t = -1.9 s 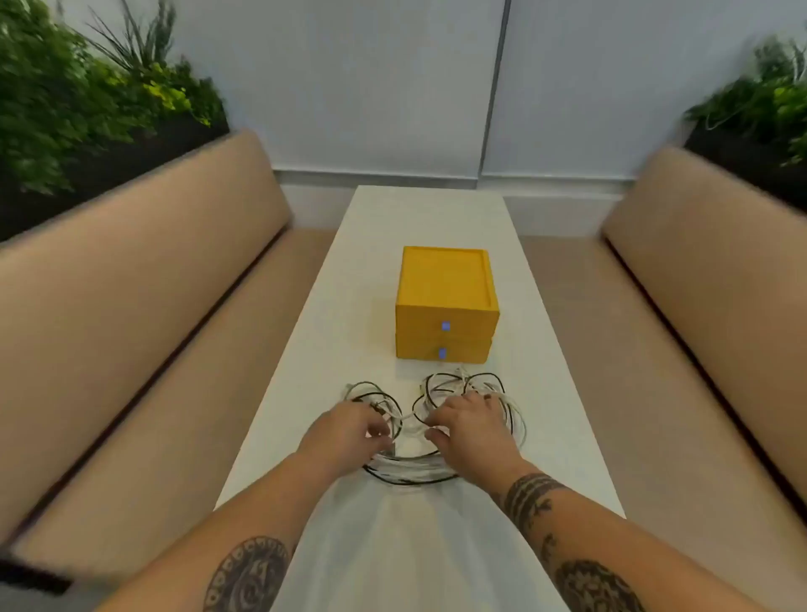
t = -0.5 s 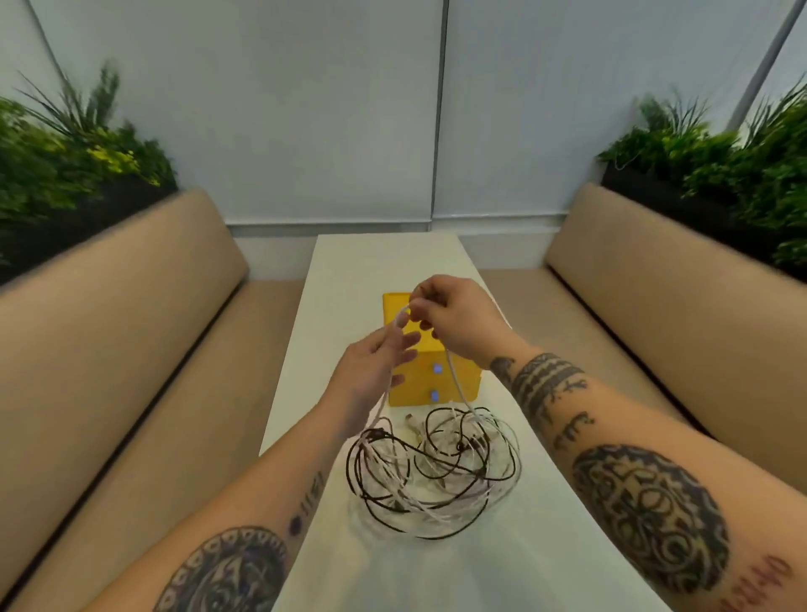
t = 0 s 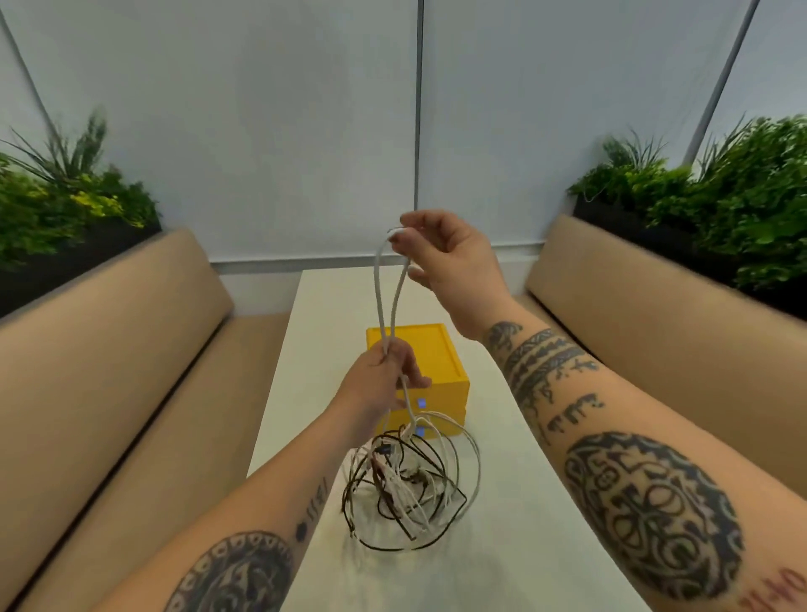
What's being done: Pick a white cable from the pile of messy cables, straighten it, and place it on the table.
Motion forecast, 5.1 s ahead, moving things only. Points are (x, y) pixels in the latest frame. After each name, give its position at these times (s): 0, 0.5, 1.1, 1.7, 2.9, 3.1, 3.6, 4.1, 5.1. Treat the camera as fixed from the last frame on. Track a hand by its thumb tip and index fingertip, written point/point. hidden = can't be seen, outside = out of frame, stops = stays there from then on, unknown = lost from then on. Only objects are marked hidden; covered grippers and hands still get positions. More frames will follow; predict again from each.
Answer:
thick white cable: (388, 236) (326, 233) (348, 221) (443, 264) (465, 368) (425, 370) (441, 458) (465, 509) outside
left hand: (400, 342)/(413, 363) (371, 273)/(388, 289) (381, 221)/(410, 235) (407, 309)/(426, 320) (438, 343)/(445, 359) (392, 337)/(395, 361) (310, 399)/(321, 419) (358, 423)/(365, 445) outside
right hand: (401, 232)/(403, 222) (439, 437)/(432, 444) (390, 341)/(379, 356) (412, 275)/(409, 294) (459, 329)/(447, 310) (432, 346)/(442, 372) (531, 418)/(546, 436) (539, 468)/(534, 453) (542, 611)/outside

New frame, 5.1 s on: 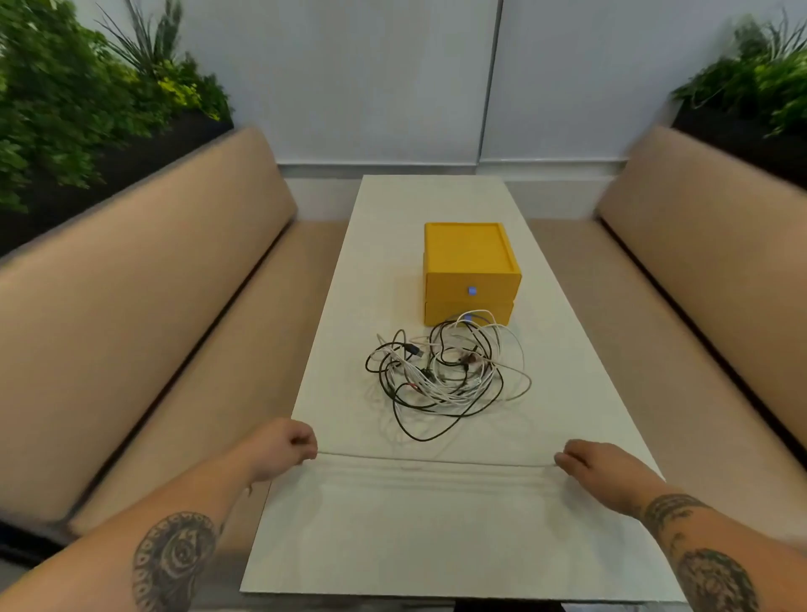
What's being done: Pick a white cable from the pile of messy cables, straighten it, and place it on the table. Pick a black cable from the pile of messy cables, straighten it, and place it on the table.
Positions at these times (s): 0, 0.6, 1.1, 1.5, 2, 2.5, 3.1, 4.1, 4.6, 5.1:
thick white cable: (435, 462) (473, 450) (588, 407) stops
black cable: hidden hidden hidden (394, 347) (427, 265) (438, 232) (429, 105) (402, 149) (414, 162) (492, 15)
left hand: (307, 454)/(307, 464) (344, 483)/(349, 477) (357, 441)/(356, 444) (383, 363)/(379, 375) (417, 267)/(420, 269) (421, 225)/(425, 226) (455, 259)/(462, 274) (416, 136)/(432, 155) (432, 184)/(438, 207) (469, 253)/(479, 268)
right hand: (560, 455)/(577, 479) (586, 434)/(562, 432) (549, 428)/(546, 436) (447, 376)/(447, 381) (439, 298)/(438, 281) (446, 250)/(440, 254) (477, 91)/(464, 98) (466, 298)/(480, 275) (478, 207)/(467, 221) (525, 47)/(504, 63)

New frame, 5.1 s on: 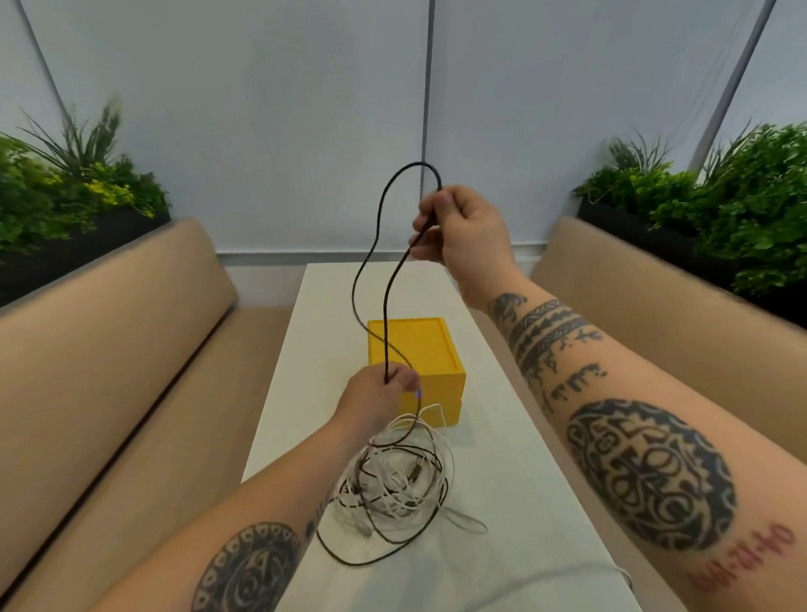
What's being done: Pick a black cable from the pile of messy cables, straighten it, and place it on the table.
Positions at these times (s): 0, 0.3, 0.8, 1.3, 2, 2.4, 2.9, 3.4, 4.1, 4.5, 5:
black cable: (410, 167) (458, 259) (415, 275) (417, 311) (464, 313) (436, 285) (441, 292) (445, 260) (431, 249) (449, 259) (440, 307)
left hand: (409, 371)/(420, 387) (414, 356)/(412, 365) (394, 258)/(415, 270) (337, 276)/(340, 299) (451, 269)/(442, 288) (343, 266)/(345, 289) (331, 271)/(338, 294) (421, 255)/(430, 279) (351, 301)/(358, 304) (366, 264)/(371, 255) (344, 306)/(349, 305)
right hand: (440, 199)/(423, 213) (486, 205)/(469, 212) (420, 268)/(414, 296) (502, 334)/(497, 355) (459, 286)/(438, 301) (537, 296)/(532, 319) (588, 315)/(577, 326) (462, 249)/(464, 276) (491, 273)/(482, 294) (502, 311)/(497, 328) (530, 311)/(522, 322)

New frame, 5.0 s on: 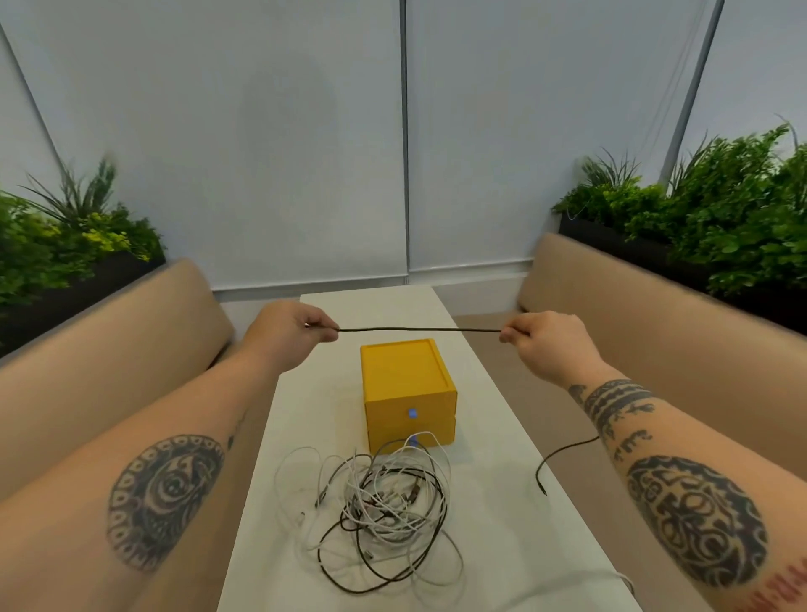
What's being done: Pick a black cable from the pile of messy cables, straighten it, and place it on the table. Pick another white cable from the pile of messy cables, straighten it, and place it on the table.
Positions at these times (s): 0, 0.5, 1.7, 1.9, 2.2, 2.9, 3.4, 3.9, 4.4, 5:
black cable: (422, 328) (368, 408) outside outside outside outside outside (455, 554) stops
thin white cable: hidden hidden hidden hidden hidden hidden hidden hidden (350, 553) (319, 413)
left hand: (333, 333)/(337, 332) (255, 392)/(274, 396) outside outside outside outside outside (353, 598)/(359, 596) (324, 551)/(326, 526) (320, 383)/(324, 386)
right hand: (507, 326)/(501, 336) (504, 383)/(497, 393) (589, 596)/(610, 592) (598, 604)/(633, 558) (578, 605)/(609, 565) (588, 558)/(574, 553) (622, 565)/(620, 562) (498, 568)/(502, 566) (380, 560)/(379, 548) (344, 418)/(344, 429)

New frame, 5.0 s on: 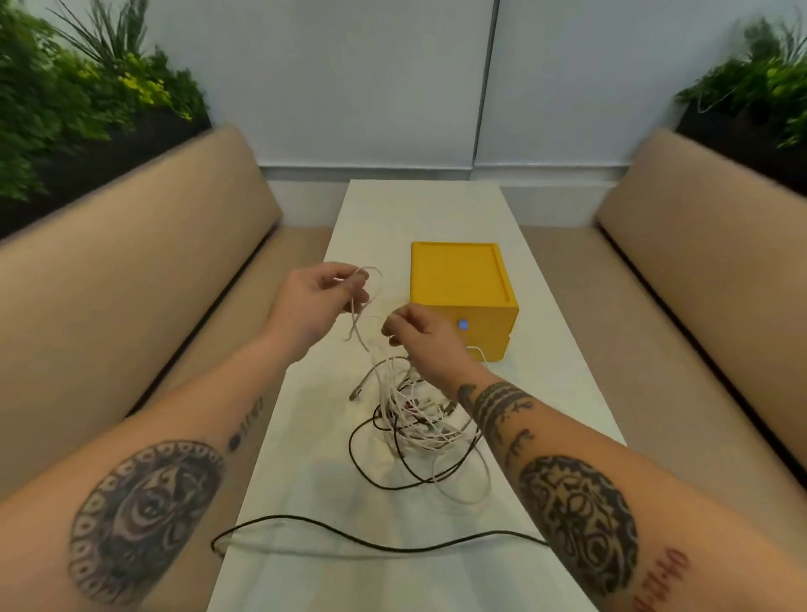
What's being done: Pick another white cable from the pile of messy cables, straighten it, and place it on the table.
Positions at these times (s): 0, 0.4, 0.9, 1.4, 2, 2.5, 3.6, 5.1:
thin white cable: (359, 309) (391, 189) (438, 140) (468, 38) (378, 21) (406, 122) (482, 189) (444, 301)
left hand: (363, 275)/(367, 279) (375, 104)/(384, 120) (464, 266)/(463, 265) (443, 147)/(456, 159) (394, 71)/(415, 88) (378, 92)/(391, 137) (457, 131)/(476, 147) (356, 279)/(349, 289)
right hand: (388, 319)/(386, 331) (413, 274)/(406, 290) (487, 59)/(473, 72) (529, 141)/(517, 170) (436, 299)/(449, 304) (445, 218)/(438, 233) (539, 73)/(565, 56) (574, 244)/(565, 225)

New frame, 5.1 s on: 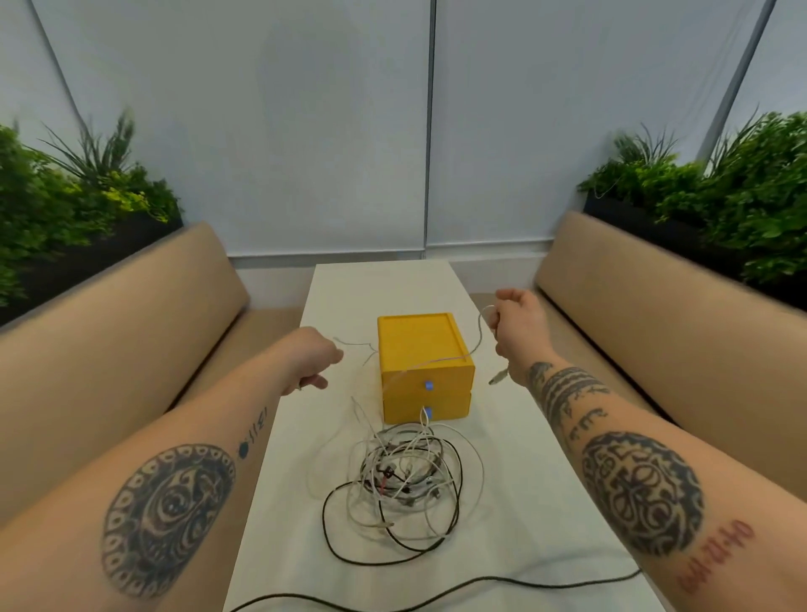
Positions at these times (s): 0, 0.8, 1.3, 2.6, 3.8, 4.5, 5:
thin white cable: (410, 365) (410, 338) (412, 309) (368, 279) (398, 290) (430, 318) (445, 340)
left hand: (335, 353)/(329, 362) (373, 293)/(389, 299) (396, 295)/(412, 297) (344, 275)/(375, 319) (383, 268)/(405, 311) (308, 294)/(295, 315) (352, 289)/(336, 310)
right hand: (503, 312)/(495, 297) (449, 308)/(446, 307) (420, 288)/(428, 293) (378, 254)/(389, 275) (417, 273)/(425, 288) (552, 335)/(560, 354) (599, 381)/(588, 391)

